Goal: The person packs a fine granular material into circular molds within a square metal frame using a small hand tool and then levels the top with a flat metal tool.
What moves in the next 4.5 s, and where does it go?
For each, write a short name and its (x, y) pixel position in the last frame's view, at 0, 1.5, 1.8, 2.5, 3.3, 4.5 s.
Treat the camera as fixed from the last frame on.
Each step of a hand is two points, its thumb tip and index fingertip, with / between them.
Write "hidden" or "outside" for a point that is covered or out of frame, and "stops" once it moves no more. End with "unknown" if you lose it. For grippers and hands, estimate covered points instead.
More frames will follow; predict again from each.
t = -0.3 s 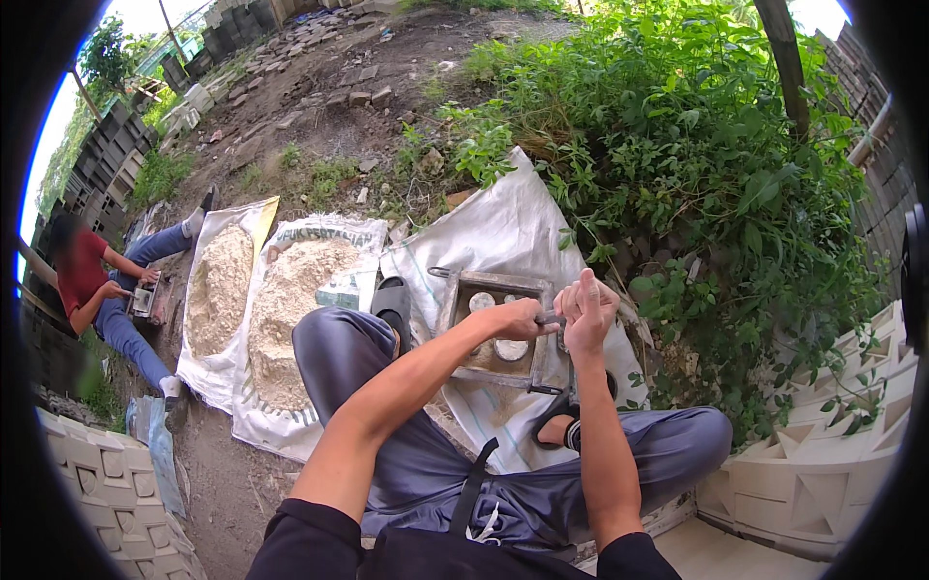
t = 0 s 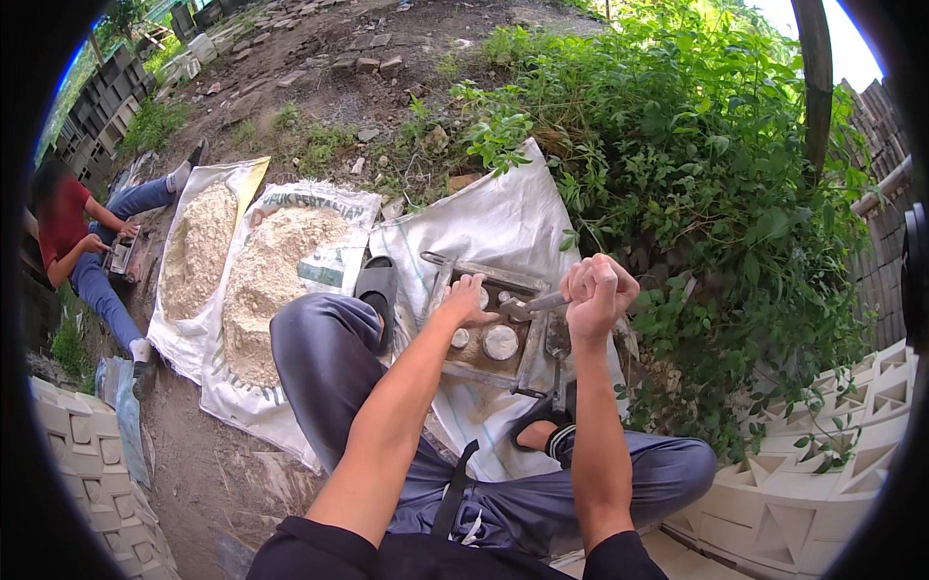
metal hand tamper with a flat head: (549, 303) (540, 278) (551, 283) (517, 274) (484, 273) (541, 292)
left hand: (498, 319)/(481, 277) (475, 342)/(475, 307) stops
right hand: (602, 255)/(598, 297) (543, 255)/(539, 286) (549, 263)/(549, 291) (511, 261)/(515, 282) (471, 264)/(483, 276) (535, 281)/(536, 295)

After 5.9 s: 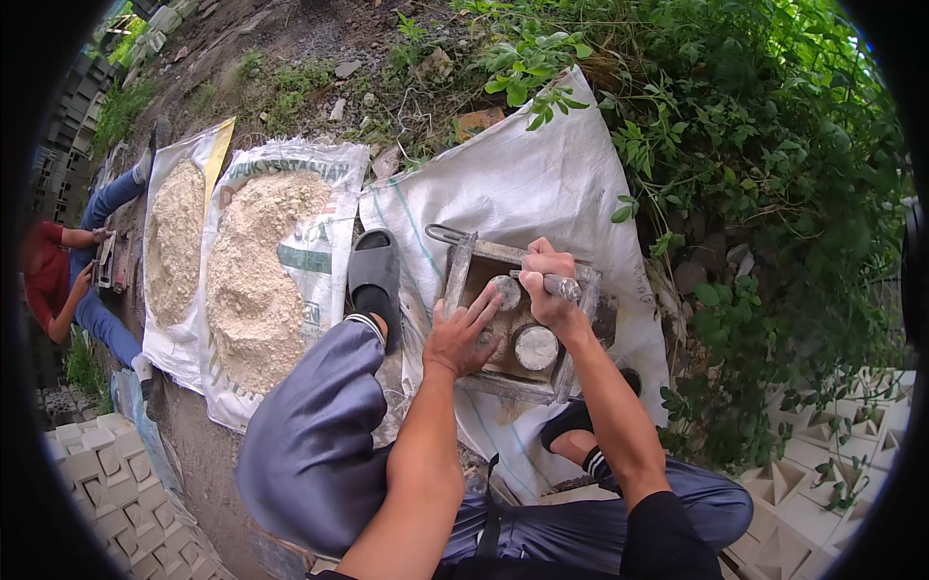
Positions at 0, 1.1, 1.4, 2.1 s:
metal hand tamper with a flat head: (547, 283) (581, 293) (578, 294) (557, 303)
right hand: (528, 271)/(540, 280) (572, 258)/(557, 287) (569, 257)/(557, 288) (543, 269)/(543, 288)

